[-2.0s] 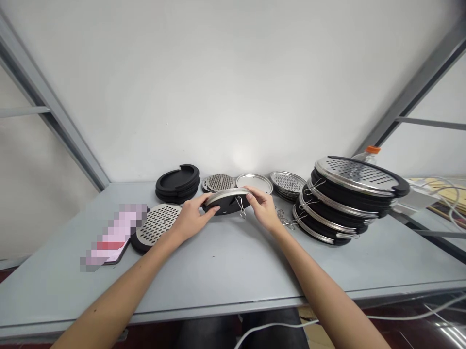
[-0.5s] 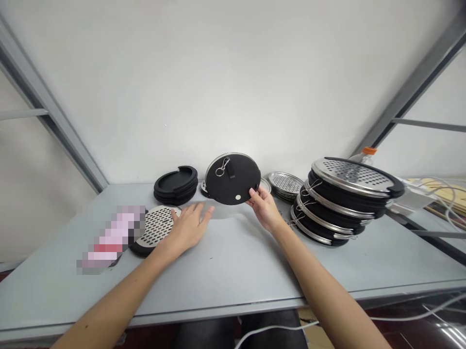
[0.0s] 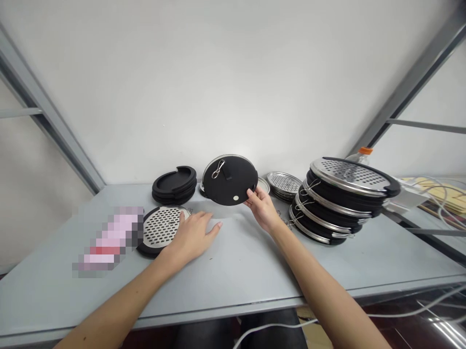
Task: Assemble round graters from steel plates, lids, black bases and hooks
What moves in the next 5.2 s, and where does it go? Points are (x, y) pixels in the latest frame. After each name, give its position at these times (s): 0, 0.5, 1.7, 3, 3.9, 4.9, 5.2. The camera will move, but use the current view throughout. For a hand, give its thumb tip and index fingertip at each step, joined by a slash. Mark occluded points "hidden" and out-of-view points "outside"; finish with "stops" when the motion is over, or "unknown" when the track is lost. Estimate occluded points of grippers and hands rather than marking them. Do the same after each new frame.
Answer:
round grater with black base and hook: (230, 179) (207, 195) (162, 222) (164, 225) (159, 231) stops
round grater with black base and hook: (164, 230) (162, 258) stops
left hand: (219, 222)/(215, 219) (159, 176)/(179, 178) (140, 241)/(147, 213) (145, 254)/(148, 217) (147, 258)/(150, 211) (148, 251)/(147, 208) (149, 254)/(150, 207)
right hand: (248, 189)/(242, 179) (230, 207)/(225, 193) (185, 229)/(172, 223) (184, 247)/(180, 218) (176, 260)/(175, 220) (175, 244)/(182, 202) (180, 231)/(181, 205)

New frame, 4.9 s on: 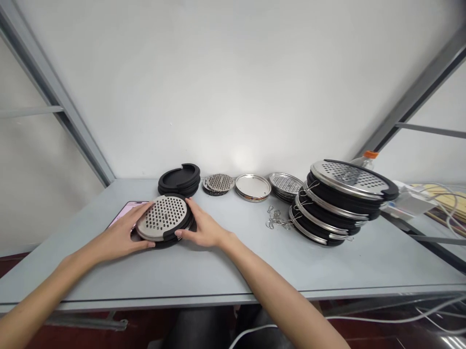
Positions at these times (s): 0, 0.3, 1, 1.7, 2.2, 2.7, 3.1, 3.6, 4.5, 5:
left hand: (153, 240)/(153, 201) (154, 243)/(156, 201) (149, 244)/(155, 202) (146, 246)/(154, 204) (152, 245)/(157, 201) (156, 241)/(159, 199) (158, 234)/(160, 193) (232, 214)/(236, 205) (229, 211)/(228, 202) (226, 212)/(226, 198)
right hand: (178, 235)/(185, 197) (183, 224)/(185, 200) (175, 243)/(178, 201) (174, 240)/(177, 203) (178, 246)/(180, 201) (178, 239)/(183, 197) (189, 226)/(194, 193) (237, 197)/(233, 190) (250, 195)/(247, 195) (251, 194)/(247, 193)

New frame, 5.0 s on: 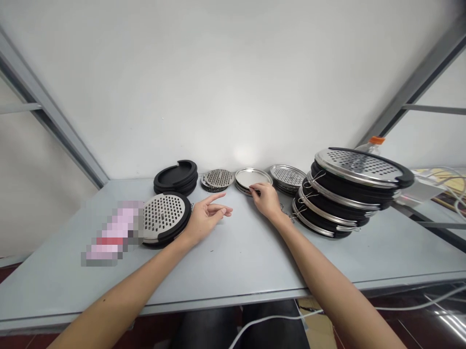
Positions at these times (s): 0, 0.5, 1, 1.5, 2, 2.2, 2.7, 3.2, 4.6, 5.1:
plain round steel plate: (253, 178) (254, 178) (253, 178) (254, 179) (252, 169) (257, 164) (237, 185) (228, 201) (227, 220) (227, 220)
left hand: (227, 209)/(226, 194) (230, 213)/(229, 200) (227, 211)/(227, 198) (229, 212)/(229, 200) (231, 213)/(232, 206) (232, 217)/(234, 209) (236, 227)/(241, 220) (236, 242)/(247, 235) (214, 202)/(230, 196) (216, 204)/(235, 207)
right hand: (252, 189)/(248, 188) (253, 187)/(249, 187) (254, 186)/(250, 187) (253, 189)/(247, 187) (266, 178)/(260, 171) (276, 170)/(272, 165) (257, 181)/(251, 177) (249, 204)/(244, 202) (239, 209)/(230, 204) (234, 212)/(229, 208)

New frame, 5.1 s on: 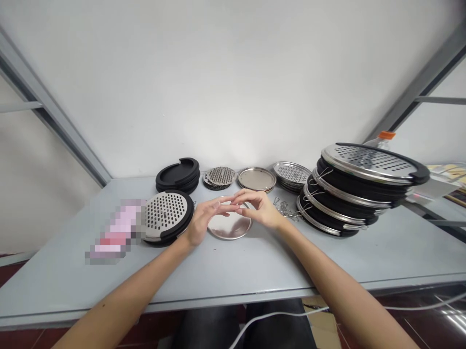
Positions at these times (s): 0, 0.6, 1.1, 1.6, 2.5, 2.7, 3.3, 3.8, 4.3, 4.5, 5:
perforated steel disc: (221, 174) (221, 174) (221, 174) (221, 174) (221, 174) (221, 174) (219, 174) (224, 172) (231, 173) (230, 178) (238, 198)
left hand: (218, 203)/(238, 206) (221, 202)/(239, 203) (228, 210)/(231, 196) (230, 209)/(227, 208) (234, 226)/(231, 205) (236, 226)/(230, 207) (234, 227)/(229, 206) (231, 222)/(225, 204) (228, 216)/(223, 196) (226, 215)/(220, 194) (222, 205)/(216, 184)
right hand: (237, 211)/(231, 207) (237, 212)/(232, 208) (238, 206)/(233, 196) (247, 188)/(245, 186) (238, 188)/(236, 182) (232, 184)/(231, 178) (228, 182)/(228, 175) (232, 178)/(234, 167) (247, 174)/(249, 162) (249, 176)/(251, 163) (248, 182)/(244, 178)

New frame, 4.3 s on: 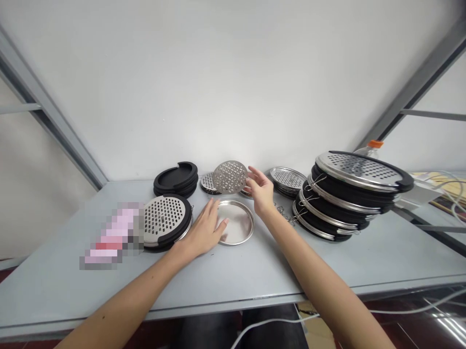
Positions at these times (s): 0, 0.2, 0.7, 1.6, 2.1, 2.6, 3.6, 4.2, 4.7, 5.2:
perforated steel disc: (230, 177) (229, 183) (237, 202) (236, 223) (235, 223) (237, 226) (239, 217) (238, 226) stops
left hand: (227, 220)/(221, 201) (225, 220)/(219, 198) (221, 209)/(215, 188) (234, 252)/(225, 199) (233, 251)/(225, 201) (235, 252)/(226, 202) (227, 222)/(227, 208) (240, 250)/(232, 204) stops
right hand: (246, 179)/(248, 167) (248, 180)/(249, 168) (246, 187)/(242, 183) (239, 197)/(236, 205) (234, 206)/(231, 207) (233, 207)/(230, 207) (243, 200)/(237, 194) (239, 214)/(228, 207) (238, 213)/(228, 205) (237, 210)/(230, 204)

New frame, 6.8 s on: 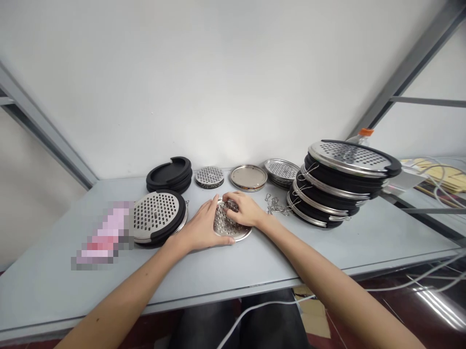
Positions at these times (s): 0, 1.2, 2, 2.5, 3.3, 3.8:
right hand: (228, 210)/(223, 202) (234, 206)/(230, 202) (229, 207)/(225, 201) (227, 209)/(226, 204) (225, 205)/(227, 205) (236, 190)/(232, 188)

